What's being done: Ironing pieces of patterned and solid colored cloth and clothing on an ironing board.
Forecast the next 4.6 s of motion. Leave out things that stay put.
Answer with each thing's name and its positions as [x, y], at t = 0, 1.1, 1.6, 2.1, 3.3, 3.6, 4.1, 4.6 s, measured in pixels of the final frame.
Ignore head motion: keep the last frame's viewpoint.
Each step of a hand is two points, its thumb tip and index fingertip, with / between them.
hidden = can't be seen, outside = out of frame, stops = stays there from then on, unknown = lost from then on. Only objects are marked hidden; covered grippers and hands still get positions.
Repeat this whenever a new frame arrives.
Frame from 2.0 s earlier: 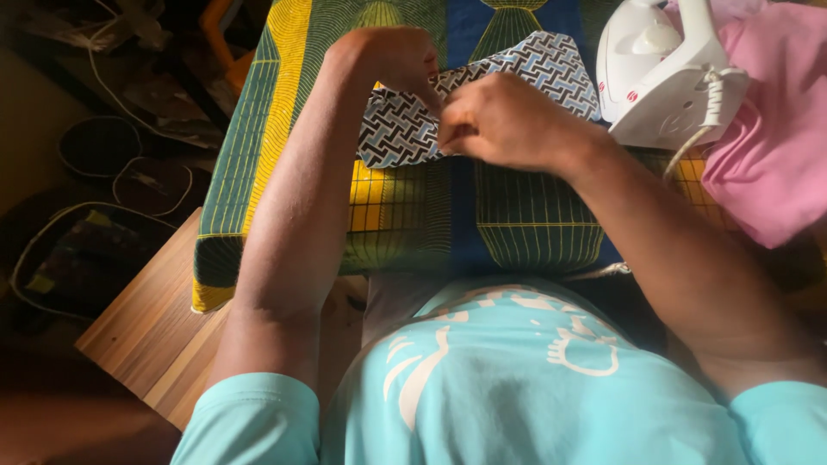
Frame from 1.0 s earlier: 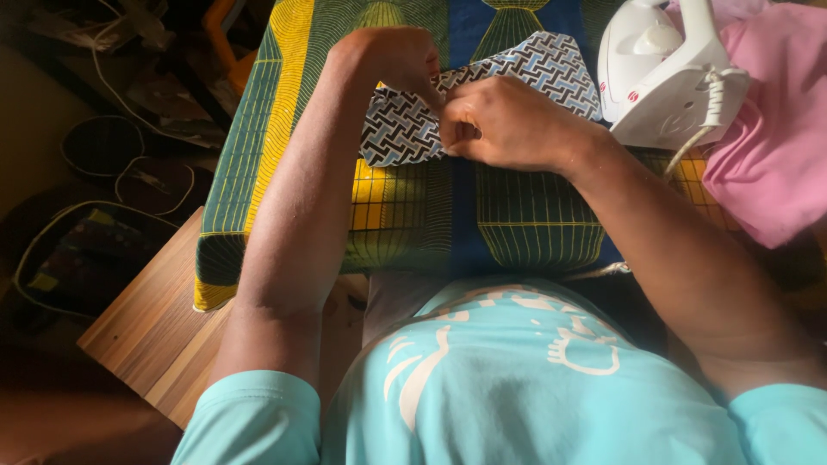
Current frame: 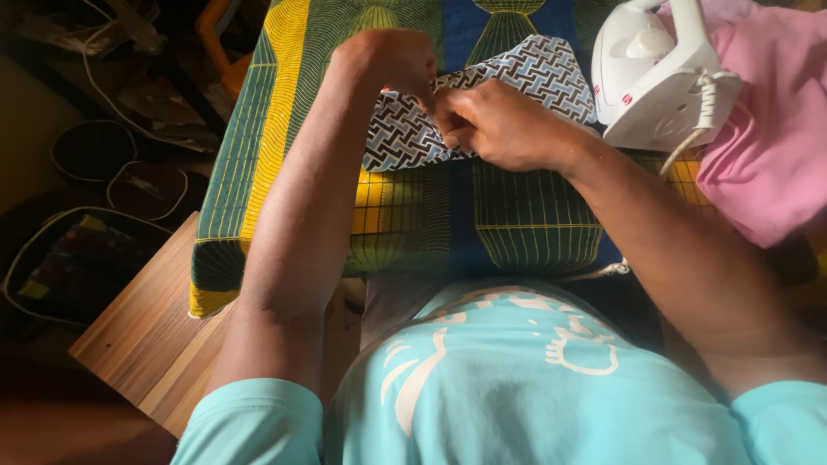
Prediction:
black, white and blue geometric patterned cloth: [478, 96] [478, 98] [478, 96] [479, 97] [467, 124] [471, 124] stops
left hand: [427, 115]/[414, 97] [432, 122]/[418, 98] [429, 120]/[424, 97] [443, 113]/[430, 95] [444, 111]/[426, 99] [444, 111]/[428, 99] [528, 138]/[511, 70] [524, 148]/[476, 67]
right hand: [444, 142]/[451, 134] [446, 152]/[446, 145] [450, 133]/[448, 132] [458, 148]/[454, 147] [459, 113]/[461, 110] [524, 77]/[524, 87] [524, 95]/[562, 79] [526, 98]/[542, 74]

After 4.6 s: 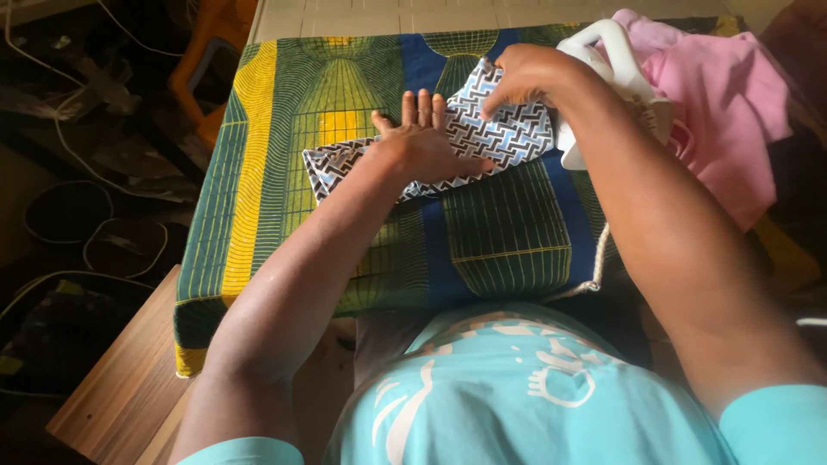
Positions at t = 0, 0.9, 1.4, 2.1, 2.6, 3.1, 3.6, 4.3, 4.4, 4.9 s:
black, white and blue geometric patterned cloth: [442, 145] [534, 115] [451, 145] [451, 152] [447, 156] [445, 162] [464, 157] [461, 162] [463, 157] [441, 154]
left hand: [489, 168]/[436, 96] [484, 157]/[444, 81] [410, 17]/[416, 62] [412, 107]/[422, 104] [443, 111]/[406, 111] [417, 109]/[413, 107] [481, 102]/[469, 74] [441, 135]/[407, 117] [443, 135]/[416, 115] [415, 90]/[365, 116]
right hand: [488, 119]/[501, 95] [579, 47]/[600, 18] [462, 119]/[457, 74] [404, 167]/[406, 127] [469, 181]/[465, 128] [446, 118]/[460, 65] [525, 53]/[532, 35] [550, 65]/[573, 19] [492, 103]/[507, 46] [431, 186]/[447, 103]

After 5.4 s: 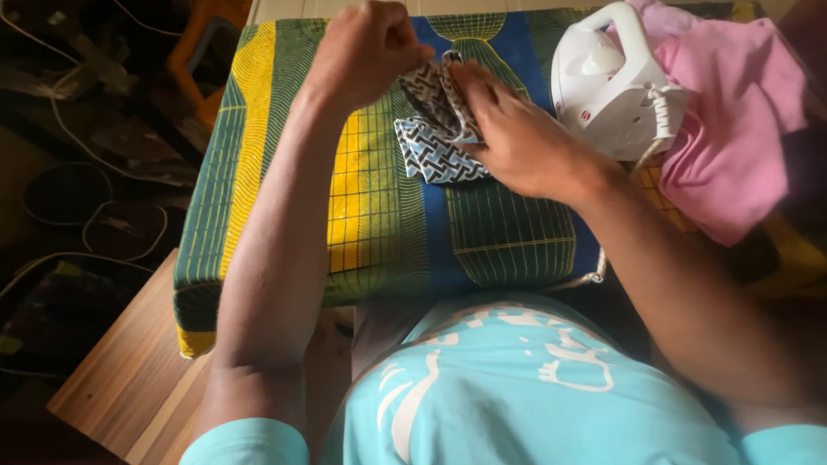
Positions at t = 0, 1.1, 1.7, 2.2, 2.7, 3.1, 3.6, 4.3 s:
black, white and blue geometric patterned cloth: [446, 127] [489, 138] [470, 142] [476, 141] [429, 160] stops
white electric iron: [614, 85] [605, 87] [540, 127] [536, 105] [512, 137] [508, 143] [494, 143] [521, 155]
left hand: [427, 52]/[407, 49] [475, 159]/[444, 87] [455, 167]/[407, 116] [459, 166]/[452, 89] [394, 20]/[409, 21] [385, 5]/[401, 12] [406, 18]/[410, 20] [436, 87]/[440, 76]
right hand: [446, 149]/[445, 82] [606, 61]/[609, 21] [538, 81]/[517, 34] [552, 53]/[535, 9] [506, 89]/[486, 34] [501, 82]/[470, 67] [474, 93]/[456, 87] [520, 135]/[479, 117]

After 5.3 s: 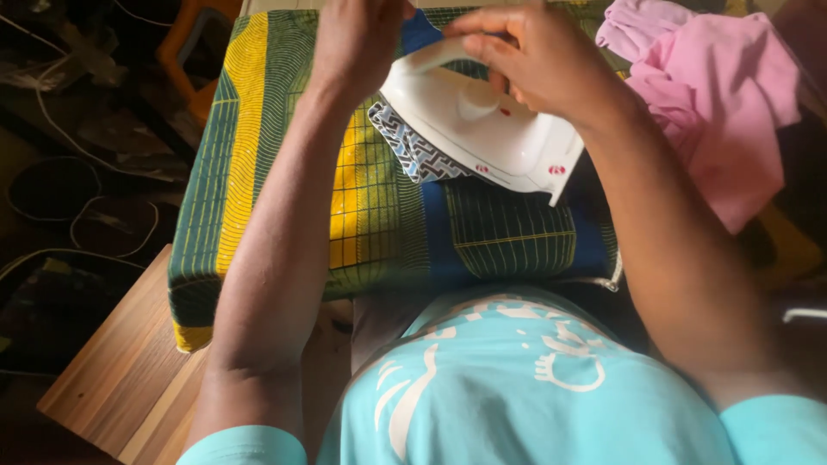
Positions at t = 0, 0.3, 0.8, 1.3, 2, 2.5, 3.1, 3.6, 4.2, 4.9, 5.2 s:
black, white and blue geometric patterned cloth: [424, 147] [424, 147] [461, 142] [474, 132] [462, 134] [463, 94] [463, 114] [469, 128] [449, 150] [449, 150] [440, 80]
white electric iron: [485, 123] [517, 129] [533, 122] [577, 113] [622, 107] [622, 107] [622, 107] [587, 112] [489, 120] [483, 154] [475, 160]
left hand: outside/[407, 2] [452, 26]/[434, 20] [453, 143]/[444, 126] [462, 133]/[451, 119] [451, 142]/[441, 105] [445, 109]/[444, 55] [425, 26]/[420, 31] [476, 92]/[455, 73] outside [419, 1]/[411, 22] [432, 80]/[443, 75]
right hand: [463, 48]/[448, 36] [501, 55]/[488, 43] [514, 41]/[507, 35] [574, 29]/[571, 23] [484, 106]/[505, 47] [499, 102]/[514, 89] [439, 186]/[450, 158] [598, 59]/[602, 28] [479, 54]/[474, 37] [458, 95]/[443, 76] [442, 122]/[427, 100]

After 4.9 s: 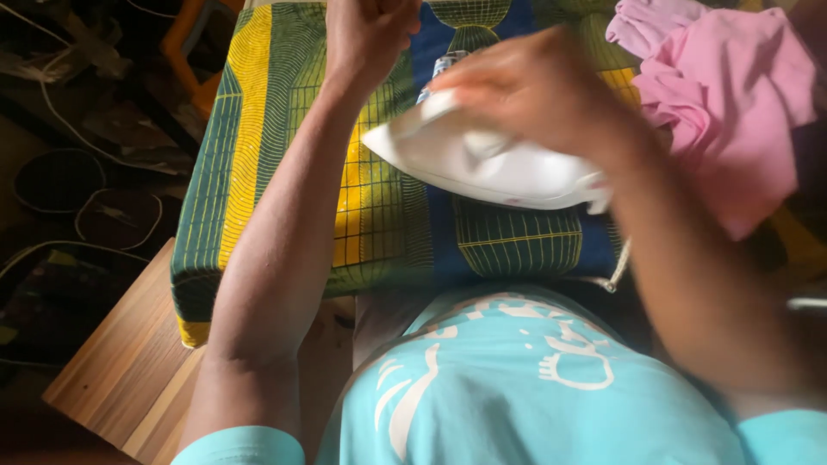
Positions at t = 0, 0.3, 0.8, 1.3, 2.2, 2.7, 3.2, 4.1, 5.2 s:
black, white and blue geometric patterned cloth: [443, 78] [440, 74] [443, 80] [442, 159] [441, 106] [436, 134] [438, 130] [447, 128] [461, 126]
white electric iron: [485, 152] [477, 159] [501, 156] [483, 128] [522, 174] [506, 127] [512, 110] [539, 108] [581, 94]
left hand: outside/[410, 14] [431, 74]/[443, 69] [435, 96]/[437, 71] [413, 32]/[416, 31] [437, 89]/[436, 65] [445, 94]/[440, 76] [448, 81]/[442, 80] [453, 93]/[433, 80] [461, 88]/[420, 55]
right hand: [459, 89]/[443, 70] [442, 118]/[427, 96] [469, 121]/[451, 97] [451, 91]/[442, 64] [499, 140]/[477, 120] [521, 45]/[500, 15] [511, 33]/[497, 2] [556, 22]/outside [593, 16]/[594, 29]

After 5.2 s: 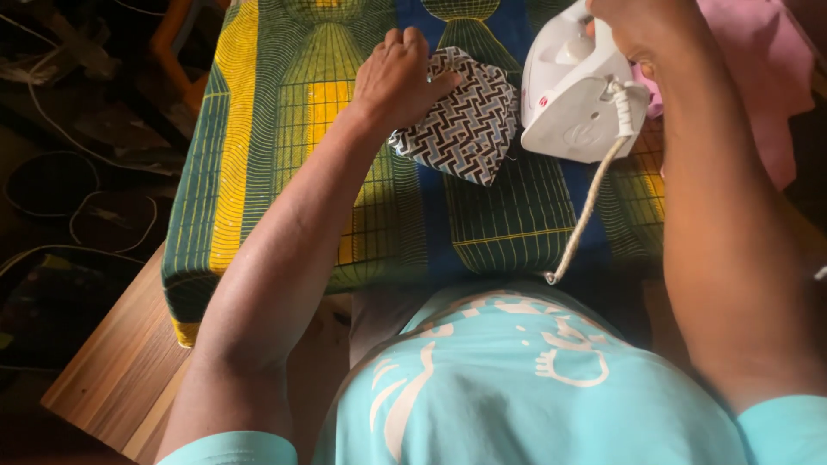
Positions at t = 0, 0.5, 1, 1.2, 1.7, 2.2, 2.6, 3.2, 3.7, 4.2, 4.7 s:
black, white and blue geometric patterned cloth: [457, 119] [458, 115] [444, 166] [444, 166] [454, 117] [453, 121] [451, 120] [453, 115] [459, 117] [464, 107] outside
white electric iron: [579, 85] [586, 59] [489, 124] [516, 146] [598, 99] [535, 82] [549, 96] [552, 89] [563, 103] [561, 103] [550, 109]
left hand: [458, 80]/[417, 47] [458, 68]/[416, 74] outside/[400, 0] [450, 29]/[434, 40] [448, 31]/[411, 30] [465, 89]/[415, 80] [464, 94]/[413, 80] [463, 93]/[414, 96] [465, 98]/[413, 94] [469, 92]/[438, 66] outside
right hand: [591, 5]/[592, 19] [589, 4]/outside [471, 98]/[425, 57] [510, 135]/[458, 98] [602, 46]/[578, 2] [532, 22]/outside [548, 41]/[529, 0] [555, 28]/outside [578, 49]/[565, 3] [572, 40]/[568, 1] [537, 41]/[527, 7]

